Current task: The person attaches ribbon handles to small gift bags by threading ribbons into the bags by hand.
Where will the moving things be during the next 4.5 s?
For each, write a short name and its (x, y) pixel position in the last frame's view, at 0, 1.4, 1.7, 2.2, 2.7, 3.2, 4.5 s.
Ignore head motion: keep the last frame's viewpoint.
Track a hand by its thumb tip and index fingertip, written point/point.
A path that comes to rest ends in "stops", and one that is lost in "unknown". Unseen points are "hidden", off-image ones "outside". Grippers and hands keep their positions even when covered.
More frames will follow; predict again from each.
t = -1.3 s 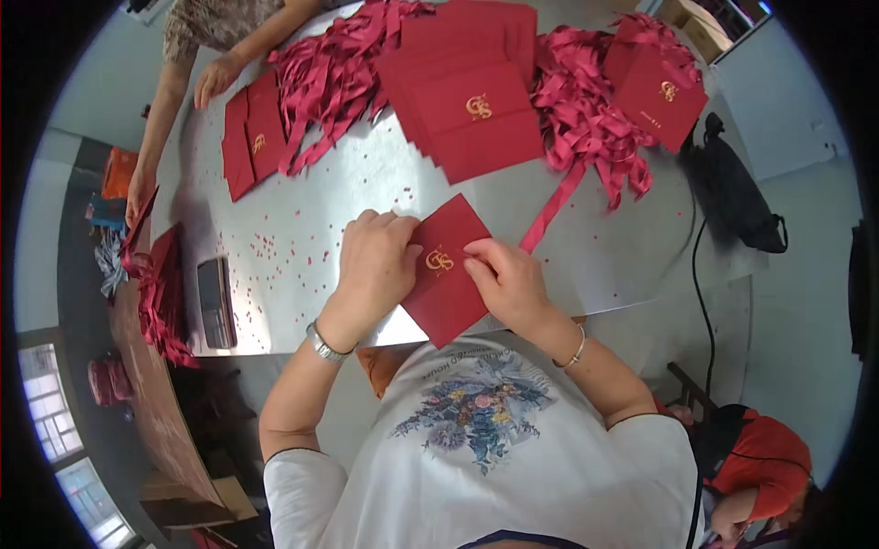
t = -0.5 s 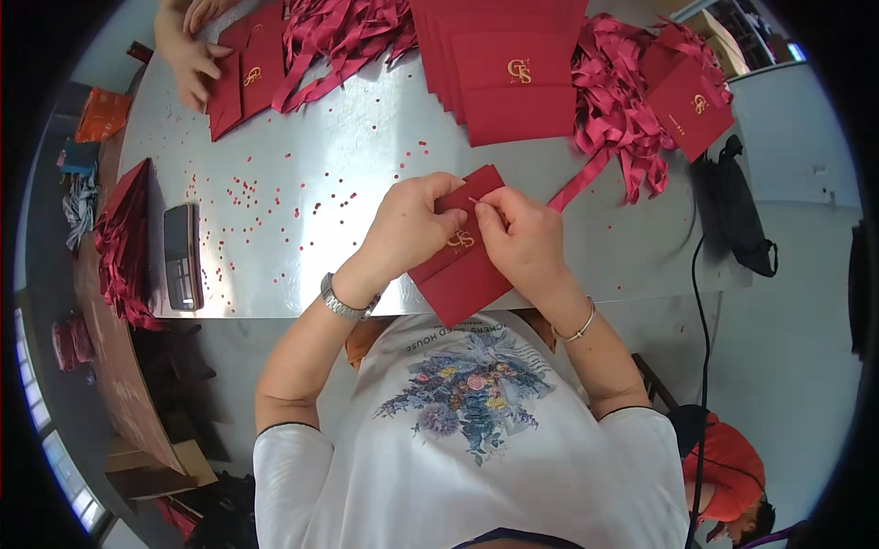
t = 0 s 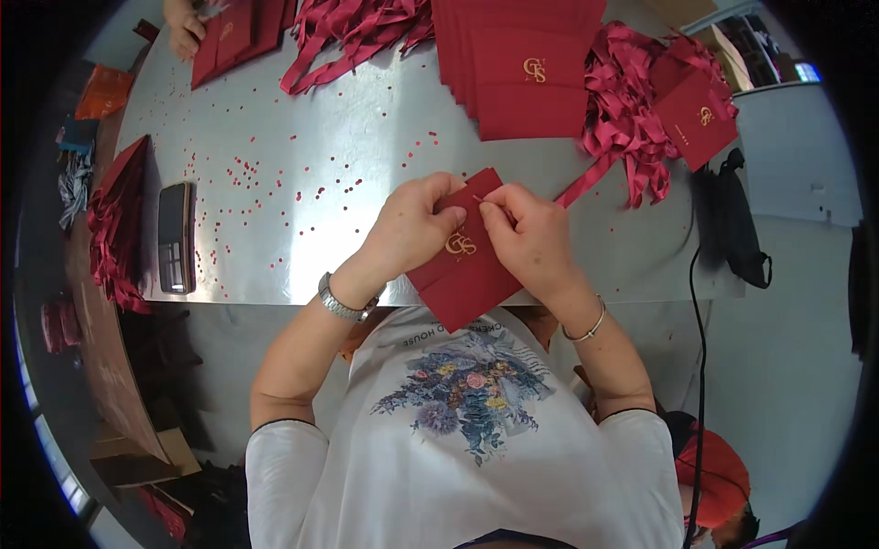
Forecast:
red gift bag with gold logo: (461, 253) (451, 274) (445, 274) (453, 273) (454, 269) (449, 267) (461, 276)
pink satin ribbon: (571, 194) (550, 221) (478, 236) (481, 238) (489, 237) (505, 229) (476, 229)
left hand: (459, 213)/(462, 197) (445, 223)/(450, 220) (354, 200)/(356, 197) (386, 268)/(384, 256) (384, 275)/(380, 254) (380, 273)/(377, 254) (401, 274)/(406, 266)
right hand: (484, 204)/(492, 205) (466, 247)/(478, 231) (464, 250)/(478, 225) (510, 240)/(520, 214) (587, 194)/(588, 186) (605, 301)/(595, 287) (426, 277)/(437, 276)

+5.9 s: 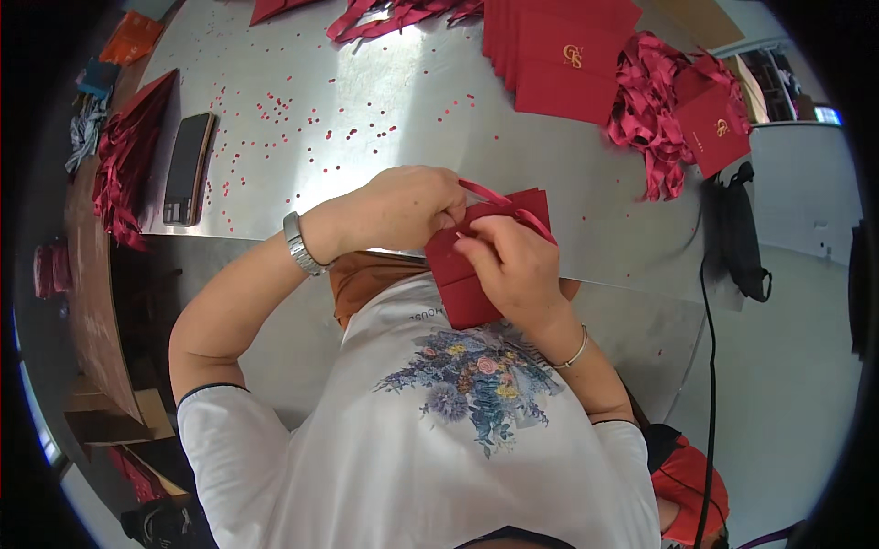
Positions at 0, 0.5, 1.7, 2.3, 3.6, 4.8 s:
red gift bag with gold logo: (489, 258) (486, 244) (492, 243) (490, 243) (547, 151) (453, 221)
pink satin ribbon: (523, 215) (471, 216) (503, 234) (494, 223) (495, 58) (467, 120)
left hand: (441, 222)/(446, 221) (421, 167)/(423, 165) (415, 135)/(418, 133) (483, 159)/(492, 160) (479, 126)/(486, 106) (427, 125)/(402, 111)
right hand: (459, 239)/(479, 236) (490, 219)/(491, 207) (495, 246)/(496, 244) (484, 260)/(484, 261) (612, 132)/(623, 125) (495, 195)/(501, 190)

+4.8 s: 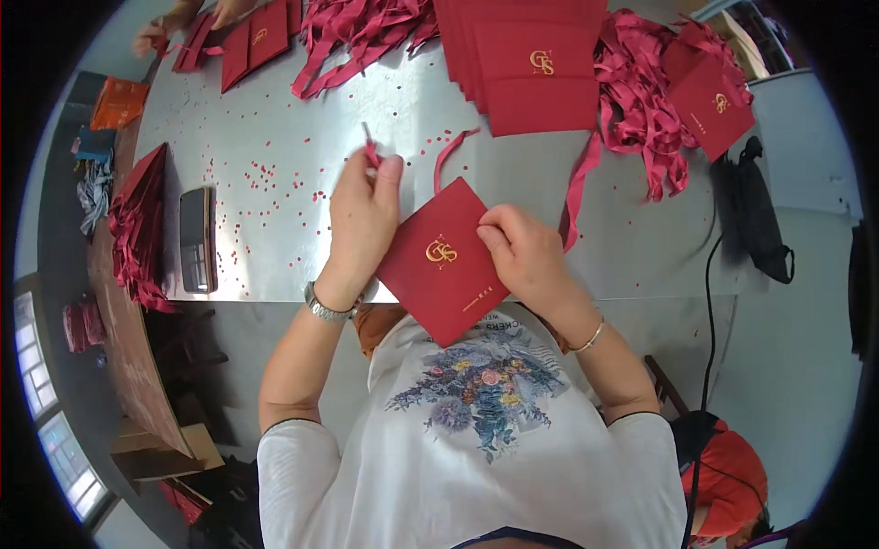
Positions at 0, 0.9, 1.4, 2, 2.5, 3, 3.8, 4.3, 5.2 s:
red gift bag with gold logo: (446, 261) (452, 269) (451, 275) (449, 285) (452, 284) (461, 277) (455, 269) (458, 271) (454, 283)
pink satin ribbon: (445, 154) (447, 164) (443, 161) (456, 180) (454, 175) (457, 176) (448, 166) (455, 168) (464, 186)
pink satin ribbon: (577, 192) (567, 205) (552, 196) (552, 211) (475, 233) (505, 240) (494, 221) (488, 227) (463, 233)
left hand: (404, 169)/(380, 156) (443, 232)/(442, 213) (438, 231)/(443, 210) (442, 235)/(450, 229) (359, 195)/(356, 181) (401, 271)/(399, 250) (388, 268)/(386, 246) (395, 271)/(393, 248) (405, 279)/(402, 267)
right hand: (483, 229)/(489, 222) (459, 223)/(468, 221) (448, 218)/(457, 209) (451, 245)/(469, 220) (461, 243)/(466, 207) (551, 270)/(543, 230) (590, 286)/(582, 270) (545, 306)/(542, 295) (427, 274)/(442, 277)

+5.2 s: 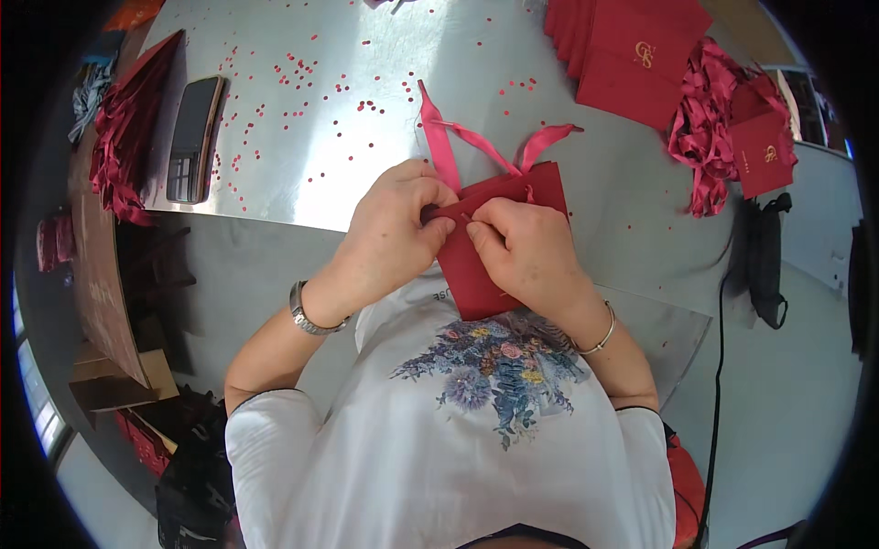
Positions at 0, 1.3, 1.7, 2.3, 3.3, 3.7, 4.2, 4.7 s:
red gift bag with gold logo: (500, 240) (522, 241) (523, 236) (522, 237) (524, 224) (527, 222) (535, 234) (498, 169)
pink satin ribbon: (538, 141) (545, 135) (541, 136) (542, 135) (555, 132) (554, 127) (550, 125) (461, 100)
pink satin ribbon: (523, 189) (540, 198) (512, 245) (516, 271) (500, 189) (494, 179) (500, 155) (517, 59)
left hand: (444, 224)/(444, 209) (455, 204)/(462, 200) (448, 195)/(453, 190) (452, 195)/(455, 193) (476, 127)/(500, 119) (500, 95)/(512, 96) (504, 174)/(502, 157) (423, 122)/(445, 98)
right hand: (473, 223)/(487, 230) (461, 226)/(484, 228) (520, 277)/(539, 242) (509, 293)/(527, 280) (512, 279)/(534, 223) (511, 280)/(525, 225) (583, 228)/(605, 193) (653, 169)/(654, 160)

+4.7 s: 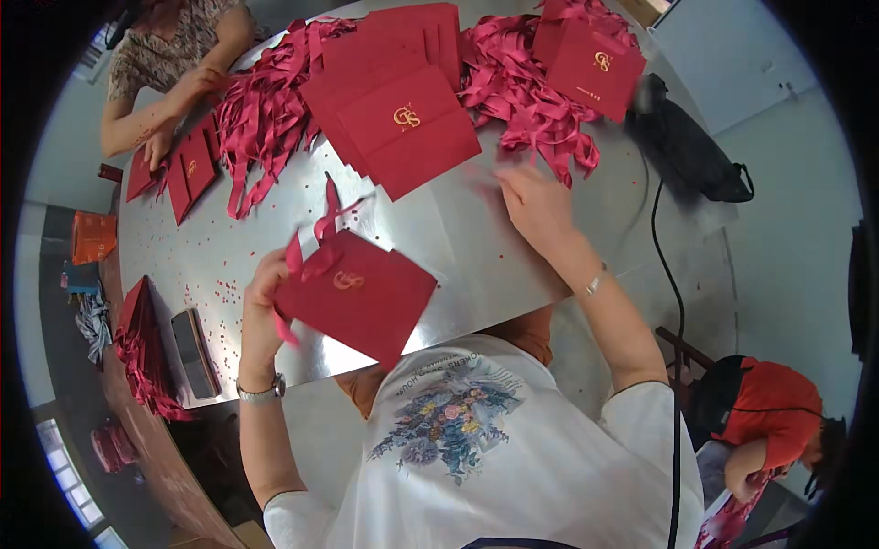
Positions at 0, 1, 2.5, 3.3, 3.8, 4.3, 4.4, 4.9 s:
red gift bag with gold logo: (357, 295) (360, 303) (601, 75) (599, 86) stops
red gift bag with gold logo: (411, 130) (411, 130) (411, 130) (411, 130) (416, 128) (400, 178) (386, 226) (407, 299)
pink satin ribbon: (331, 206) (325, 225) (612, 45) hidden hidden hidden hidden hidden
pink satin ribbon: hidden (504, 208) (497, 210) (478, 211) (476, 192) (477, 189) (476, 193) (452, 207)
left hand: (304, 291)/(304, 269) (332, 280)/(324, 268) (444, 249)/(441, 224) (440, 268)/(449, 253) (389, 129)/(378, 100) (379, 166)/(375, 138) (366, 213)/(363, 190) (393, 272)/(396, 253)
right hand: (507, 184)/(504, 175) (456, 249)/(454, 231) (626, 99)/(632, 90) (445, 291)/(427, 257) (475, 270)/(481, 262) (482, 250)/(483, 242) (469, 249)/(470, 239) (412, 264)/(418, 256)

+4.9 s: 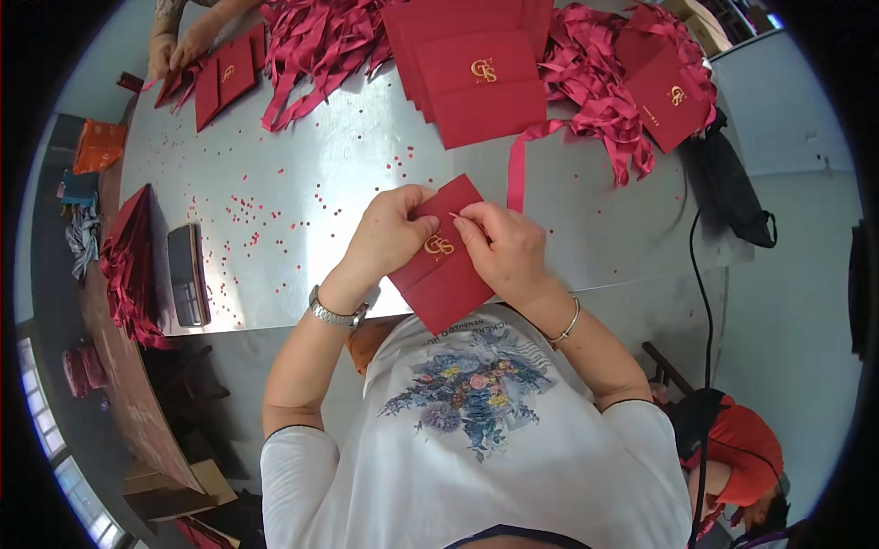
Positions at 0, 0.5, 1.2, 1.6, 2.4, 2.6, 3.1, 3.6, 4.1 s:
red gift bag with gold logo: (444, 255) (451, 261) (451, 276) (451, 287) (451, 283) (455, 290) (441, 260) (446, 246) (444, 243)
pink satin ribbon: (516, 172) (517, 165) (517, 161) (518, 179) (525, 190) (525, 202) (505, 233) stops
left hand: (434, 224)/(440, 205) (437, 226)/(445, 205) (436, 224)/(447, 213) (446, 238)/(455, 233) (388, 262)/(385, 251) (408, 284)/(404, 269) (388, 237)/(381, 234) (388, 225)/(384, 223) (387, 223)/(384, 222)
right hand: (461, 219)/(468, 213) (459, 210)/(466, 209) (452, 225)/(463, 207) (457, 247)/(468, 227) (458, 242)/(456, 217) (461, 254)/(461, 228) (546, 254)/(543, 221) (585, 299)/(580, 289) (585, 326)/(578, 303)

